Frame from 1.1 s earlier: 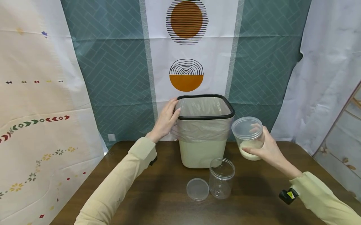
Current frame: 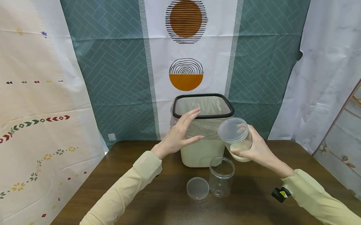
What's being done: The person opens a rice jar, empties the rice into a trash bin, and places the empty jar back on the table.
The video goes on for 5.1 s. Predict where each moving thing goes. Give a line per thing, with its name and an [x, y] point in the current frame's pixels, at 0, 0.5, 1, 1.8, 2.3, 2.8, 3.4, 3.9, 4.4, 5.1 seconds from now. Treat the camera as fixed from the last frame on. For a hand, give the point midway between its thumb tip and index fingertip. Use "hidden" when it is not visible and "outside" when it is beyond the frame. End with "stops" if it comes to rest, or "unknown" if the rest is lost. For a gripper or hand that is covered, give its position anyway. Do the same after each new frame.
clear plastic rice jar: [237, 141] [233, 142] [228, 142] [223, 144] [221, 144] [221, 144] [219, 140] [217, 140] [216, 141] [219, 145]
clear round jar lid: [233, 129] [228, 131] [223, 133] [217, 133] [216, 133] [216, 132] [213, 128] [211, 128] [210, 128] [215, 128]
left hand: [200, 125] [207, 130] [211, 134] [213, 133] [212, 133] [213, 132] [210, 129] [209, 129] [210, 130] [208, 126]
right hand: [234, 138] [231, 139] [225, 140] [220, 142] [219, 143] [218, 142] [216, 138] stops

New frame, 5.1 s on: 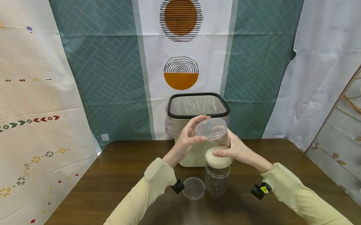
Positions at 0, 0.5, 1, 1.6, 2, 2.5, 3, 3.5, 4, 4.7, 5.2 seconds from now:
clear plastic rice jar: [215, 144] [216, 145] [214, 142] [212, 141] [211, 140] [217, 142] [215, 145] [216, 144] [216, 140] [212, 137] [212, 137]

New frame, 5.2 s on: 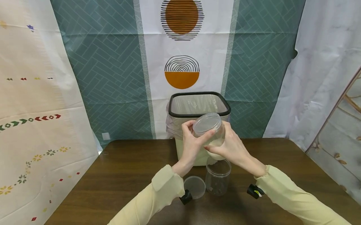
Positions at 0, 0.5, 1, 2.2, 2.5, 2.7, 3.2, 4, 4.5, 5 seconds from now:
left hand: [203, 126] [200, 124] [203, 126] [202, 126] [202, 126] [203, 126] [197, 121] [203, 123] [204, 125] [207, 127]

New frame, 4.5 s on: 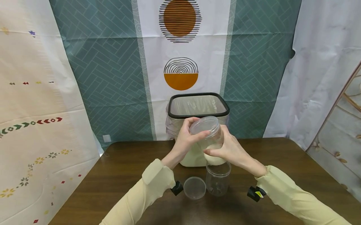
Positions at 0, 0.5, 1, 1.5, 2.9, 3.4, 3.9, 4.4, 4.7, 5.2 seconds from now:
clear plastic rice jar: [211, 141] [212, 141] [212, 137] [211, 137] [222, 137] [228, 138] [236, 139] [243, 139] [248, 140] [253, 141]
clear round jar lid: [204, 126] [205, 126] [204, 123] [201, 122] [184, 136] [177, 145] [170, 154] [169, 163] [168, 169] [171, 177]
left hand: [202, 125] [205, 127] [204, 124] [202, 123] [183, 137] [177, 146] [169, 156] [168, 164] [168, 170] [171, 179]
right hand: [208, 139] [209, 139] [210, 137] [209, 137] [220, 136] [225, 136] [233, 136] [240, 137] [246, 137] [252, 138]

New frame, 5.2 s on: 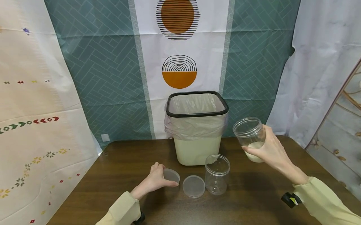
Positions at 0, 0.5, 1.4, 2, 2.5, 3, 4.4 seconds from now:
clear plastic rice jar: [252, 140] [254, 139] [256, 138] [256, 137] [257, 135] [257, 134] [258, 127]
clear round jar lid: [169, 176] [169, 183] [169, 186] stops
left hand: [170, 178] [170, 184] [169, 190] [171, 175] [167, 155] [164, 145] [164, 113]
right hand: [251, 136] [253, 136] [255, 134] [255, 134] [256, 132] [256, 129] [257, 124]

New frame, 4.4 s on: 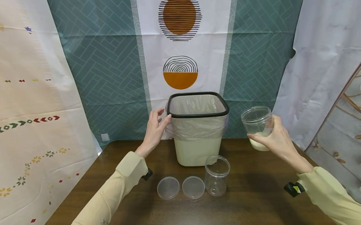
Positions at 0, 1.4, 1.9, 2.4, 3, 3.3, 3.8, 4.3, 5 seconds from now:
clear plastic rice jar: [259, 129] [257, 121] [255, 117] [253, 115] [248, 108] [246, 104] [240, 97] [232, 93] [224, 94]
left hand: [165, 113] [170, 102] [172, 103] [172, 104] unknown
right hand: [258, 125] [255, 117] [253, 114] [252, 112] [246, 105] [244, 102] [239, 96] [232, 93] [226, 92]

